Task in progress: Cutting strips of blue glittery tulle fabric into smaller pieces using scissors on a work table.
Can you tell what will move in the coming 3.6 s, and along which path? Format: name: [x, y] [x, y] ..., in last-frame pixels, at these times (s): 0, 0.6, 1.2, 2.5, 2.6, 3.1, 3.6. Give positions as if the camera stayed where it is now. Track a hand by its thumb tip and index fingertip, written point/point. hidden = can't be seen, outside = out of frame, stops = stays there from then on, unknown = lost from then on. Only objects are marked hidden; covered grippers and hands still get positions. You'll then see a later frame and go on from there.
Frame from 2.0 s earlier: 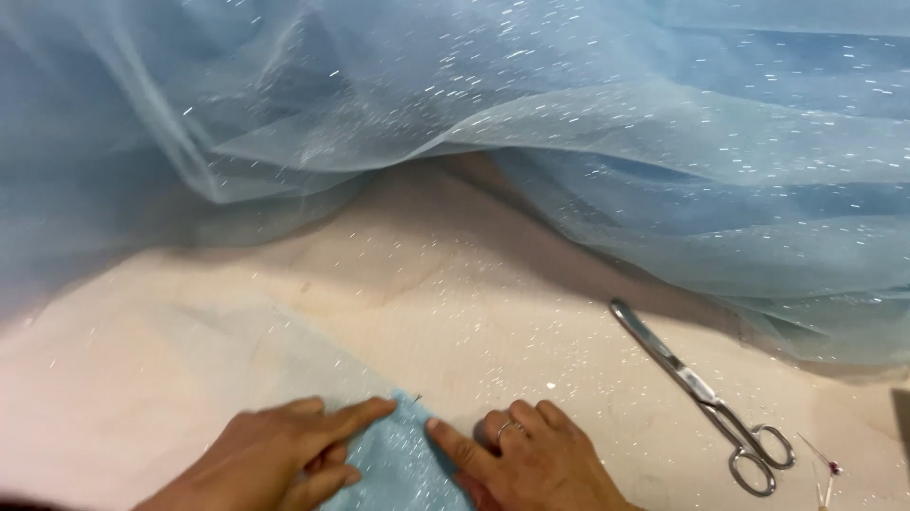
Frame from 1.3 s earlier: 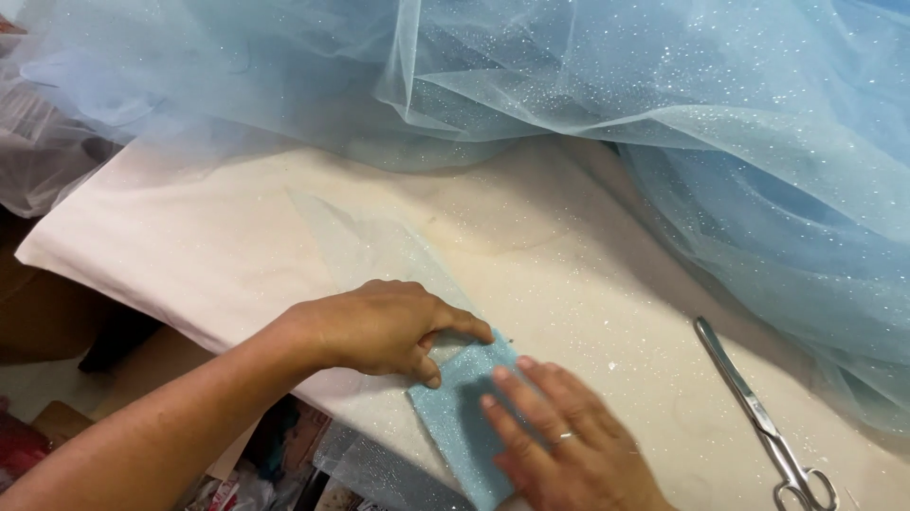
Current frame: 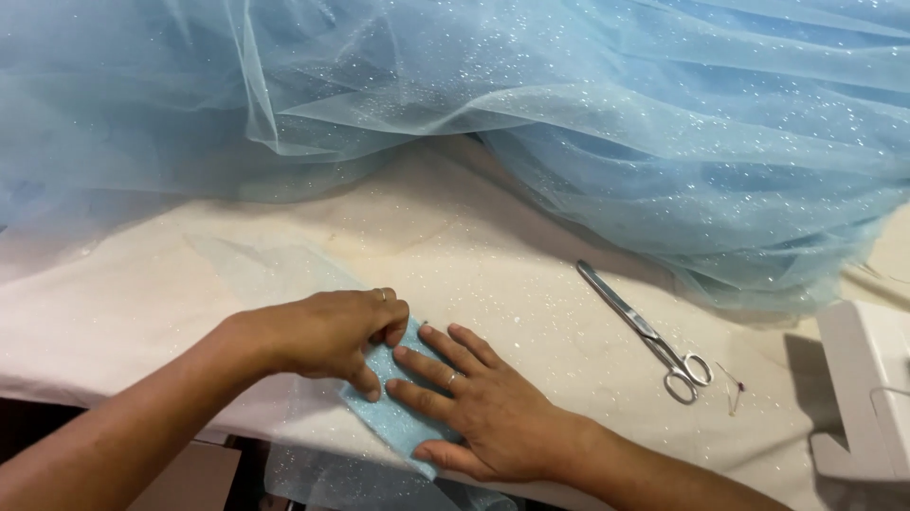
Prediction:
silver metal scissors: [647, 332] [647, 332] [647, 332] outside outside outside outside
right hand: [417, 454]/[387, 386] [681, 402]/[673, 389] [655, 437]/[667, 399] outside outside outside outside

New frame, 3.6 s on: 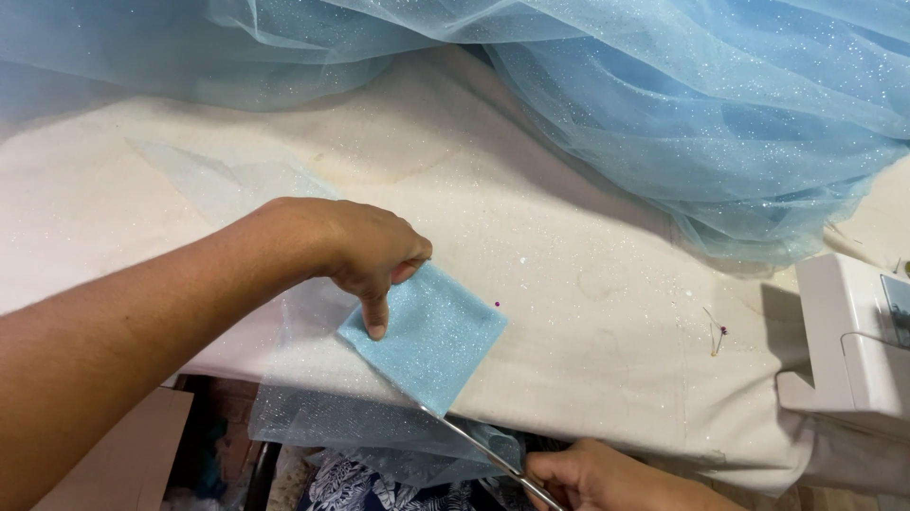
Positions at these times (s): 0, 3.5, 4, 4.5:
silver metal scissors: [509, 467] hidden hidden [424, 409]
left hand: [370, 338]/[385, 284] [358, 308]/[391, 287] stops

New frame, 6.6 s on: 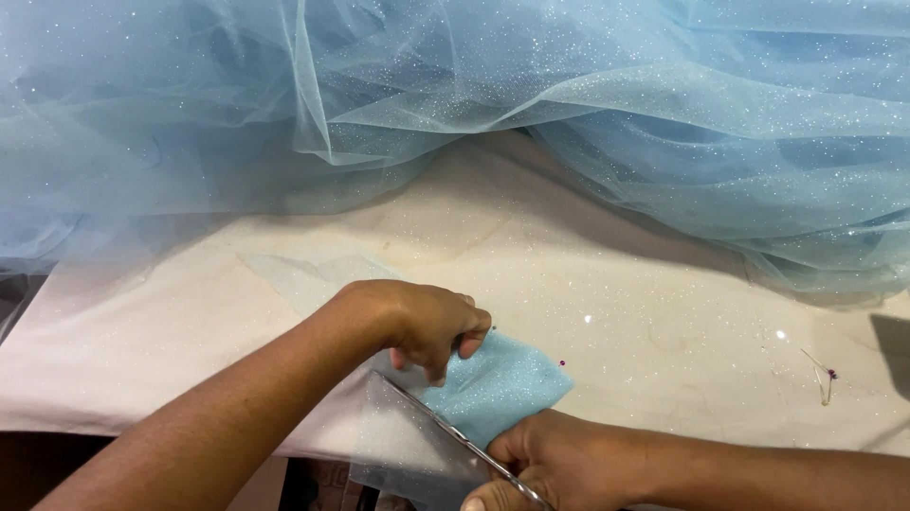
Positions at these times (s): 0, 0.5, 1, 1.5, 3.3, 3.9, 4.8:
silver metal scissors: [458, 434] [471, 442] [462, 432] [450, 425] hidden [699, 351] [699, 351]
folded blue glittery tulle strip: [492, 390] [494, 392] [493, 389] [491, 386] [498, 409] [493, 403] [494, 403]
left hand: [433, 384]/[455, 359] [434, 384]/[455, 358] [434, 384]/[456, 358] [435, 384]/[457, 358] [427, 390]/[453, 361] [428, 396]/[451, 366] [430, 463]/[470, 412]
right hand: [464, 508]/outside [474, 505]/outside [464, 503]/[512, 506] [446, 496]/[509, 490] unknown

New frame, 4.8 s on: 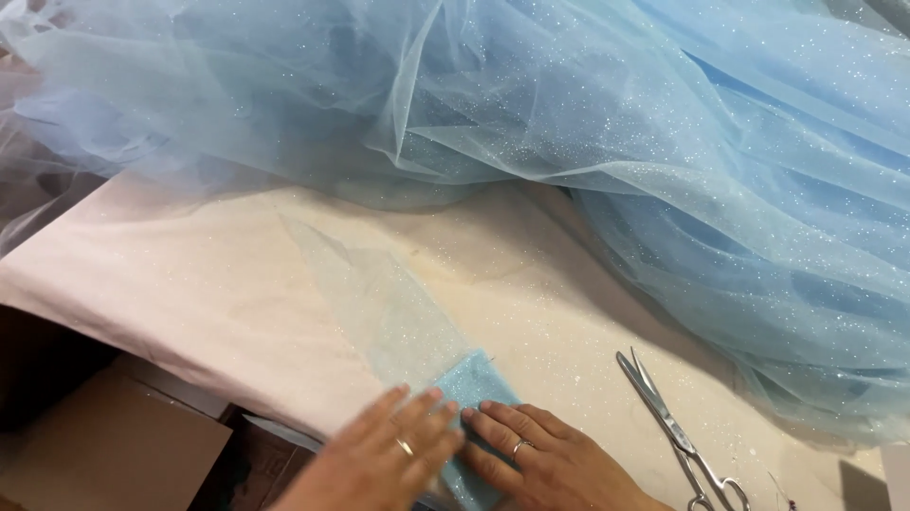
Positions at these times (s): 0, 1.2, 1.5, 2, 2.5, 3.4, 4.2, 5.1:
folded blue glittery tulle strip: [481, 424] [484, 434] [485, 505] outside [439, 426] [431, 413] [434, 411] [481, 394]
left hand: [405, 462]/[458, 425] [469, 454]/[494, 407] outside/[494, 489] outside/[479, 497] [416, 495]/[361, 380] [403, 456]/[341, 381] [397, 457]/[378, 392] [453, 467]/[477, 434]
right hand: [482, 508]/[460, 441] outside/[702, 472] outside/[703, 461] outside/[484, 477] [465, 430]/[475, 417] [457, 434]/[478, 343] [431, 376]/[430, 345] [496, 369]/[522, 361]

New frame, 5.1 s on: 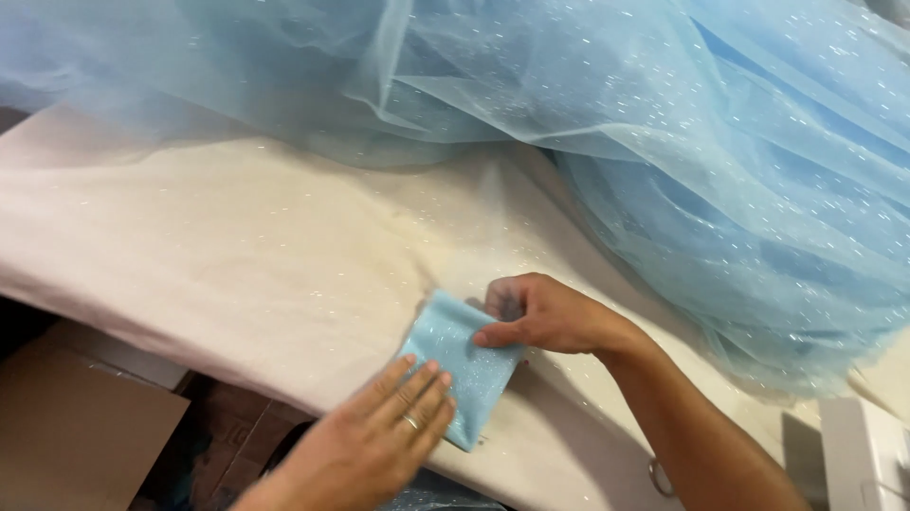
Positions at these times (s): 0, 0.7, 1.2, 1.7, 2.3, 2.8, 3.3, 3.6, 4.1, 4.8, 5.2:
folded blue glittery tulle strip: [458, 368] [515, 425] [513, 427] [522, 423] [524, 427] [527, 429] [523, 430] [515, 431] [510, 430] [516, 428] [516, 426]
left hand: [429, 441]/[454, 408] [396, 424]/[472, 397] [472, 440]/[503, 414] [527, 376]/[533, 391] [536, 379]/[539, 395] [552, 380]/[552, 384] [531, 446]/[544, 373] [513, 393]/[518, 369] [507, 381]/[513, 369] [510, 374]/[522, 365] [509, 378]/[518, 360]
right hand: [474, 342]/[501, 334] [536, 467]/[550, 488] outside/[592, 470] [556, 476]/[553, 459] [568, 476]/[567, 464] [569, 459]/[581, 452] [564, 389]/[571, 393] [555, 379]/[561, 383] [562, 401]/[559, 358] [553, 428]/[552, 410] [563, 439]/[559, 411]

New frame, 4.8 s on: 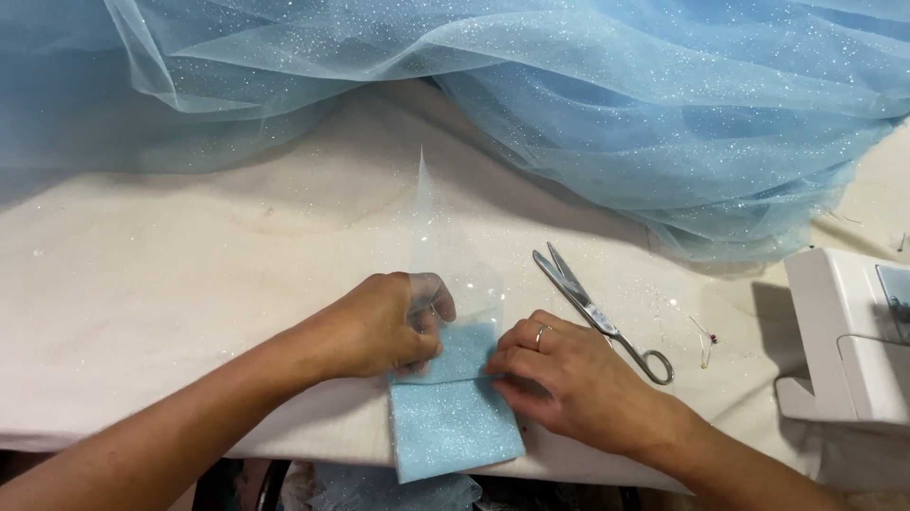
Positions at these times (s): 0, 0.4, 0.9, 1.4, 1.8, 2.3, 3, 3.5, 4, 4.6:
silver metal scissors: [601, 321] [601, 321] [601, 321] [601, 321] [601, 321] [601, 321] [601, 321] [603, 325] [609, 341] [597, 382]
left hand: [432, 348]/[447, 332] [431, 353]/[441, 328] [382, 345]/[361, 273] [412, 357]/[443, 374] [416, 360]/[446, 375] [438, 375]/[465, 377] [425, 361]/[470, 375] [416, 365]/[472, 374] [431, 379]/[456, 378] [406, 401]/[462, 386]
right hand: [493, 389]/[487, 371] [502, 399]/[495, 369] [506, 403]/[499, 364] [509, 406]/[499, 361] [509, 407]/[489, 327] [510, 409]/[482, 309] [534, 408]/[526, 376] [637, 401]/[642, 358] [654, 397]/[639, 355] [638, 441]/[624, 376]

